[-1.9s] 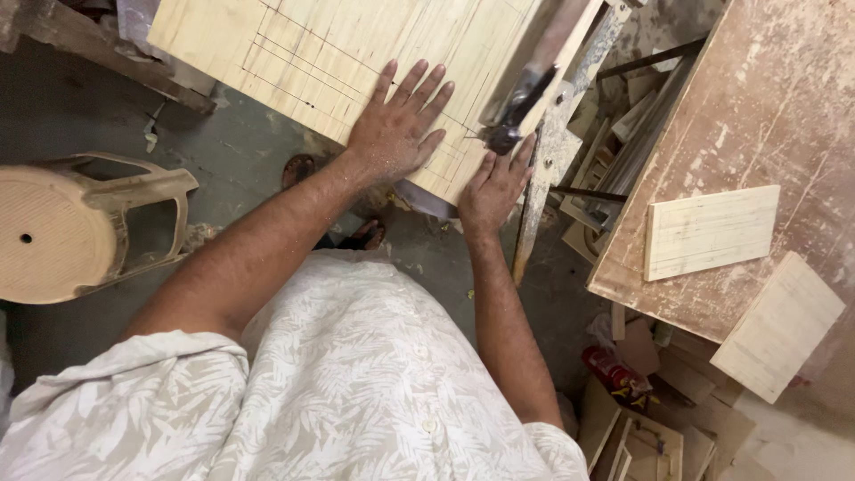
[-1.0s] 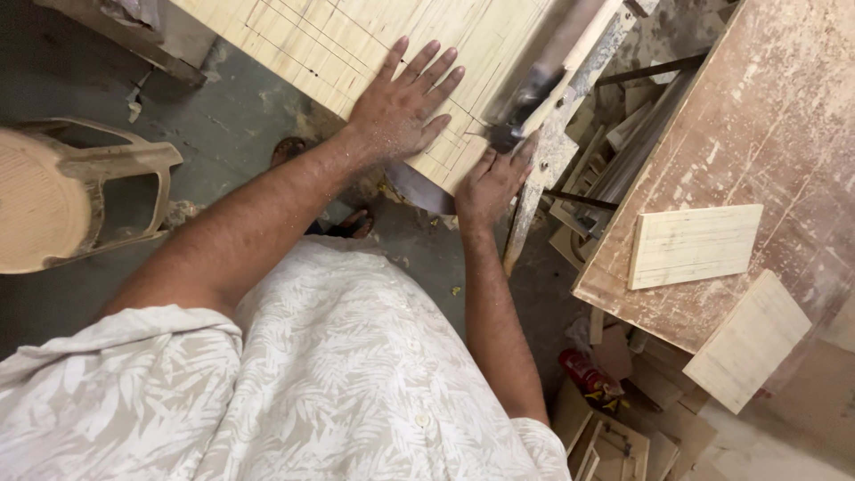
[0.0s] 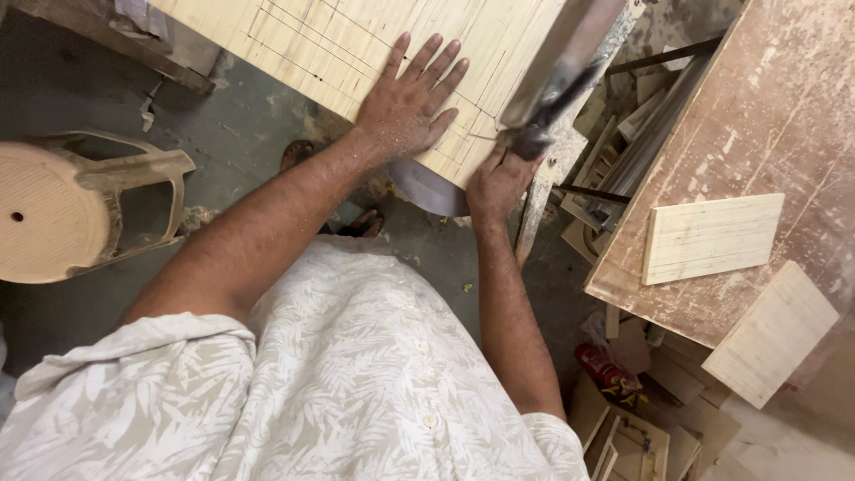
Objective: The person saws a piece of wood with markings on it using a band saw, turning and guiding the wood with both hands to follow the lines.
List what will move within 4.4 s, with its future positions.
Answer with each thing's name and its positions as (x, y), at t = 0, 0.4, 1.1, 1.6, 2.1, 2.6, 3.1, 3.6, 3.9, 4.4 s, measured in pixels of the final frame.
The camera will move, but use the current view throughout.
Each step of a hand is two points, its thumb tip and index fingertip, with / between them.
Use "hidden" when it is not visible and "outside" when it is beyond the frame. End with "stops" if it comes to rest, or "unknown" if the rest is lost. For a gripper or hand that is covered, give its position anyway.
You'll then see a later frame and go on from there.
large marked plywood board: (390, 29) (388, 31) (390, 32) (387, 33) (389, 34) (391, 36) (388, 36) (393, 27) (386, 15) (324, 47)
left hand: (453, 114)/(463, 59) (454, 112)/(463, 57) (455, 108)/(465, 54) (456, 105)/(463, 50) (459, 104)/(467, 49) (462, 100)/(470, 46) (461, 97)/(470, 44) (377, 55)/outside (210, 30)/(189, 23) (246, 198)/(205, 185)
right hand: (501, 144)/(512, 134) (501, 144)/(546, 125) (502, 134)/(551, 119) (501, 144)/(548, 119) (508, 132)/(547, 112) (503, 147)/(534, 133) (501, 129)/(517, 121) (520, 125)/(537, 114) (521, 116)/(550, 99) (514, 105)/(533, 73)

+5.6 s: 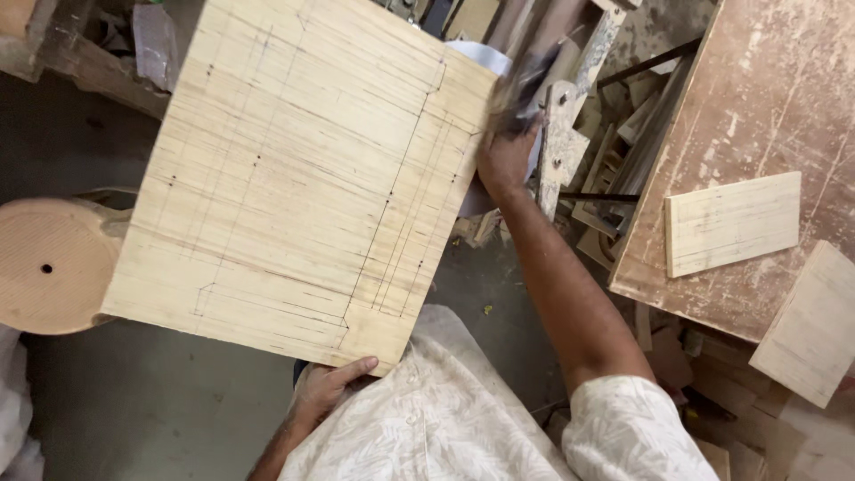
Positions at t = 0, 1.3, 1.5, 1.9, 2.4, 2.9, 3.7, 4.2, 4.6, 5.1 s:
left hand: (371, 360)/(371, 345) (362, 352)/(356, 322) (353, 348)/(351, 322) (355, 349)/(351, 325) (355, 347)/(349, 320) stops
right hand: (490, 114)/(499, 82) (493, 109)/(508, 75) (494, 116)/(505, 85) (500, 115)/(509, 75) (496, 119)/(517, 93) (504, 122)/(512, 86) (520, 106)/(530, 76) (536, 93)/(515, 68) (528, 94)/(507, 63) (528, 93)/(527, 69)

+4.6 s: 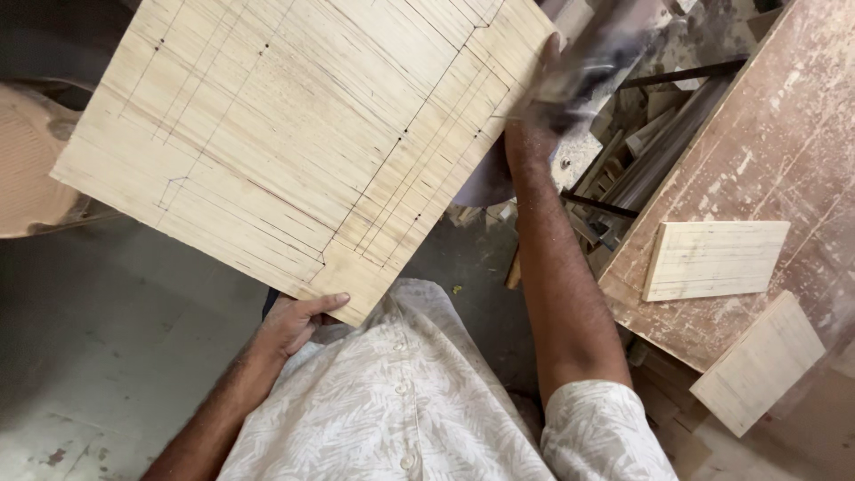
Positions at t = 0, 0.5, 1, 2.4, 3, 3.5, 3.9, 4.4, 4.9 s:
large marked plywood board: (314, 96) (317, 97) (318, 96) (289, 97) outside outside outside outside outside
left hand: (341, 297)/(340, 273) (344, 296)/(342, 269) (346, 296)/(341, 270) (291, 295)/(290, 261) outside outside outside outside outside/(155, 4)
right hand: (562, 76)/(551, 37) (560, 76)/(566, 49) (567, 63)/(584, 32) (506, 108)/(516, 101) (470, 153)/(488, 142) (470, 144)/(485, 138) (495, 85)/(538, 96) (491, 93)/(535, 99) (505, 94)/(537, 89)

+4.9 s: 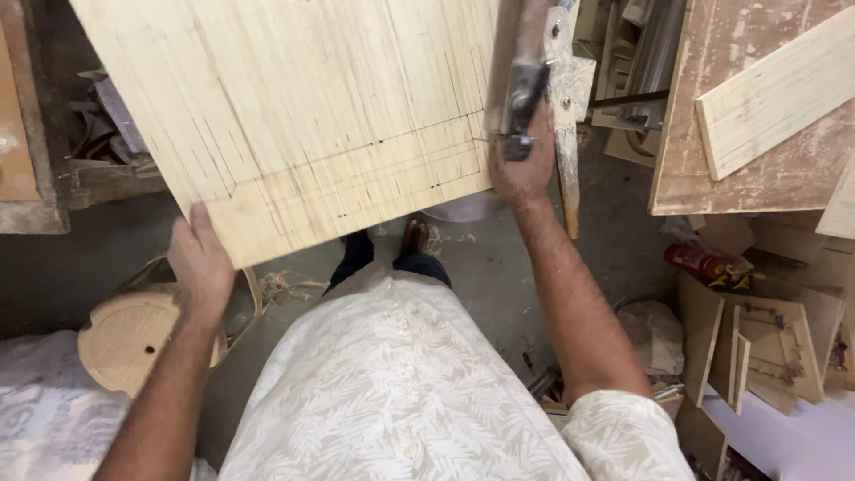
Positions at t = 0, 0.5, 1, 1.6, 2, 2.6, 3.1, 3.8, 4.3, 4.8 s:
large marked plywood board: (310, 67) (304, 150) (329, 209) (321, 204) (321, 215) (317, 210) (312, 216) (312, 219) (321, 215) (312, 226)
left hand: (200, 207)/(208, 226) (276, 316)/(287, 314) (406, 364)/(425, 365) (335, 339)/(340, 332) (348, 355)/(351, 344) (351, 354)/(362, 343) (342, 350)/(350, 344) (352, 356)/(364, 345) (366, 355)/(376, 340) (353, 365)/(363, 352)
right hand: (497, 121)/(525, 96) (489, 122)/(496, 84) (467, 67)/(518, 43) (471, 112)/(473, 90) (467, 111)/(471, 85) (455, 104)/(460, 88) (454, 117)/(456, 85) (445, 104)/(455, 71) (450, 104)/(452, 70) (441, 115)/(443, 93)

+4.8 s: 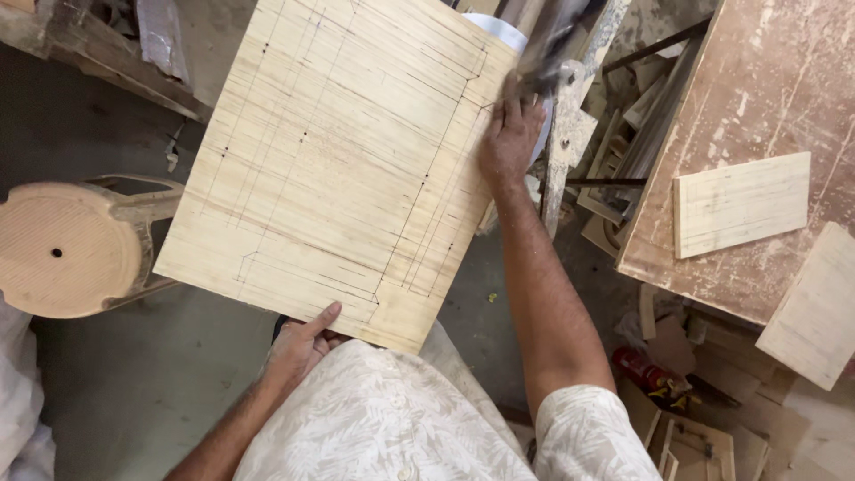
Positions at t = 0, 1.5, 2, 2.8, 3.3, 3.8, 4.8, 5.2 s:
large marked plywood board: (345, 154) (354, 143) (359, 141) (361, 136) (362, 132) (366, 129) (370, 122) (374, 119)
left hand: (333, 303)/(343, 299) (341, 291)/(350, 289) (344, 292)/(352, 283) (347, 285)/(353, 277) (346, 281)/(352, 280) (350, 281)/(357, 277) (359, 275)/(363, 270) (363, 272)/(364, 264)
right hand: (497, 100)/(504, 83) (514, 89)/(551, 83) (517, 107)/(529, 62) (520, 99)/(539, 82) (521, 97)/(537, 88) (544, 90)/(536, 90) (539, 75)/(561, 55) (551, 75)/(579, 42)

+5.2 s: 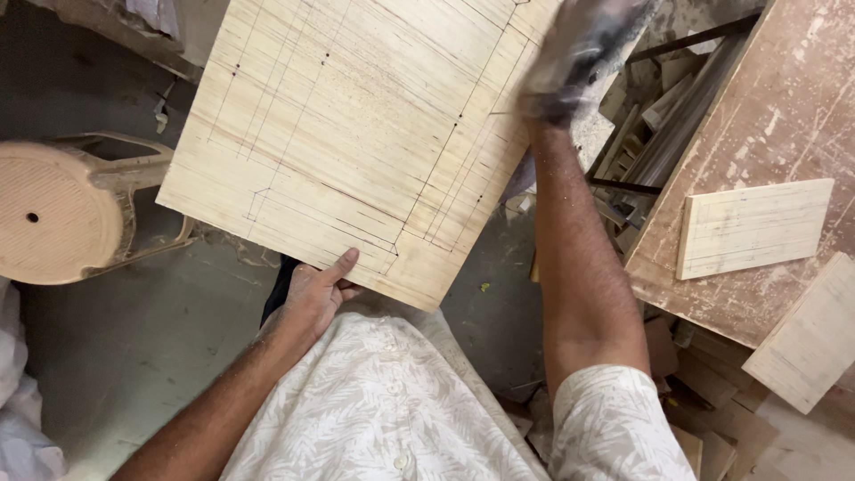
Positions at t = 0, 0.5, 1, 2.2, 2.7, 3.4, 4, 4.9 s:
large marked plywood board: (370, 88) (375, 84) (375, 84) (349, 99) (327, 112) outside outside (334, 8)
left hand: (351, 252)/(352, 244) (356, 249)/(357, 239) (356, 247)/(359, 242) (338, 266)/(346, 265) (264, 258)/(266, 256) outside outside (184, 105)/(177, 132)
right hand: (561, 55)/(593, 20) (569, 50)/(599, 18) (579, 50)/(604, 18) (523, 57)/(530, 32) (493, 101)/(501, 83) (455, 129)/(507, 115) (456, 123)/(515, 101) (466, 145)/(498, 103)

